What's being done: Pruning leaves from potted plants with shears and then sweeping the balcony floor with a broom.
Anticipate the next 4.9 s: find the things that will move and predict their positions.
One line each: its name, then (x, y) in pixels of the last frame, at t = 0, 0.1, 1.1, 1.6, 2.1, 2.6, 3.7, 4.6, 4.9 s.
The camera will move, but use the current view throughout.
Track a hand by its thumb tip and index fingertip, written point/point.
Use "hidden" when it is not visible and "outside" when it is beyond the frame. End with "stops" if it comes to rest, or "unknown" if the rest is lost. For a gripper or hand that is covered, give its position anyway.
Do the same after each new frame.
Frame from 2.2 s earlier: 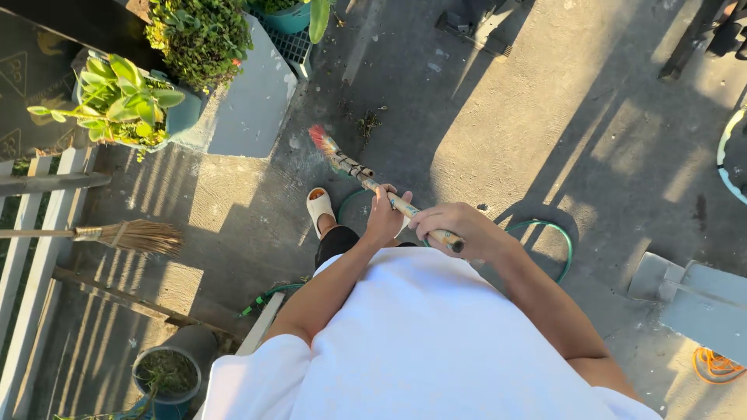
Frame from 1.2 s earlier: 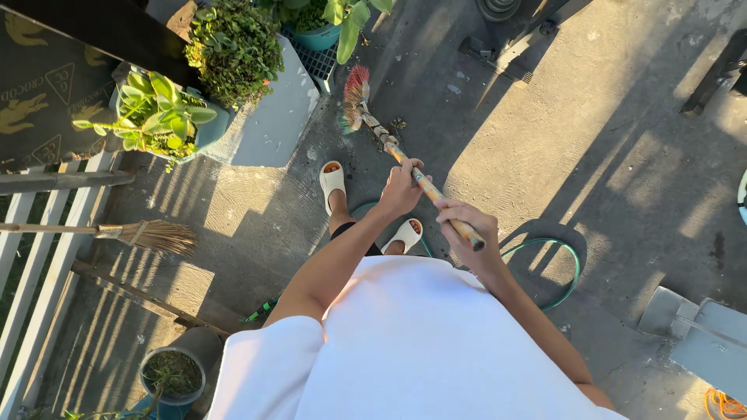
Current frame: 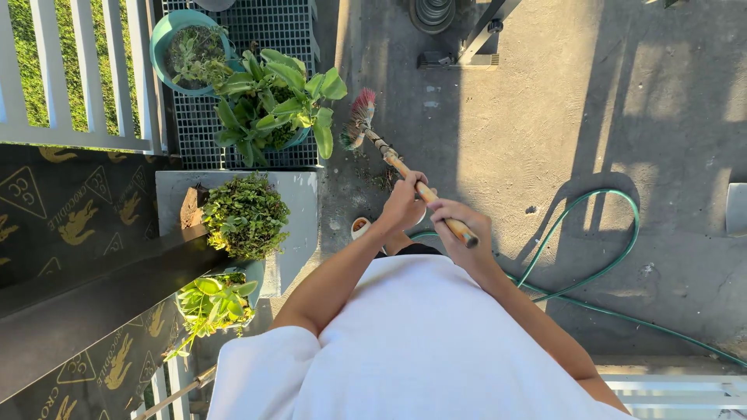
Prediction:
wooden-handled broom with red and green bristles: (400, 167) (404, 155) (414, 148) (419, 180) (387, 202) (375, 243) (467, 268) (556, 292) (613, 301)
left hand: (432, 197)/(425, 182) (439, 185)/(429, 171) (438, 175)/(429, 154) (448, 202)/(438, 196) (418, 217)/(407, 211) (411, 255)/(398, 250) (500, 279)/(482, 271) (551, 323)/(539, 311) (588, 325)/(584, 315)
right hand: (436, 219)/(434, 217) (444, 215)/(441, 213) (453, 209)/(452, 201) (451, 220)/(452, 212) (415, 248)/(415, 241) (409, 308)/(406, 299) (518, 333)/(516, 323) (551, 382)/(551, 370) (583, 356)/(596, 347)

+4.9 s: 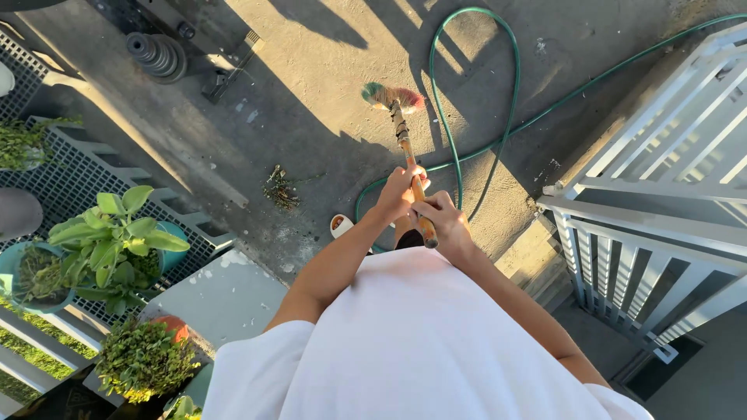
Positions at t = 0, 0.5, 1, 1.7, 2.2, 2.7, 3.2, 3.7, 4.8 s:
wooden-handled broom with red and green bristles: (409, 154) (408, 144) (363, 154) (236, 129) (281, 181) (264, 205) (214, 195) (190, 237) (451, 76)
left hand: (427, 184)/(421, 179) (448, 174)/(437, 171) (402, 174)/(393, 173) (279, 140)/(270, 135) (331, 200)/(325, 196) (319, 222)/(308, 219) (259, 194)/(250, 195) (238, 231)/(234, 232) (470, 102)/(464, 98)
right hand: (416, 223)/(411, 208) (459, 189)/(461, 178) (394, 188)/(393, 179) (244, 163)/(238, 153) (289, 236)/(288, 228) (289, 252)/(286, 243) (230, 234)/(223, 227) (244, 277)/(229, 278) (501, 106)/(493, 100)

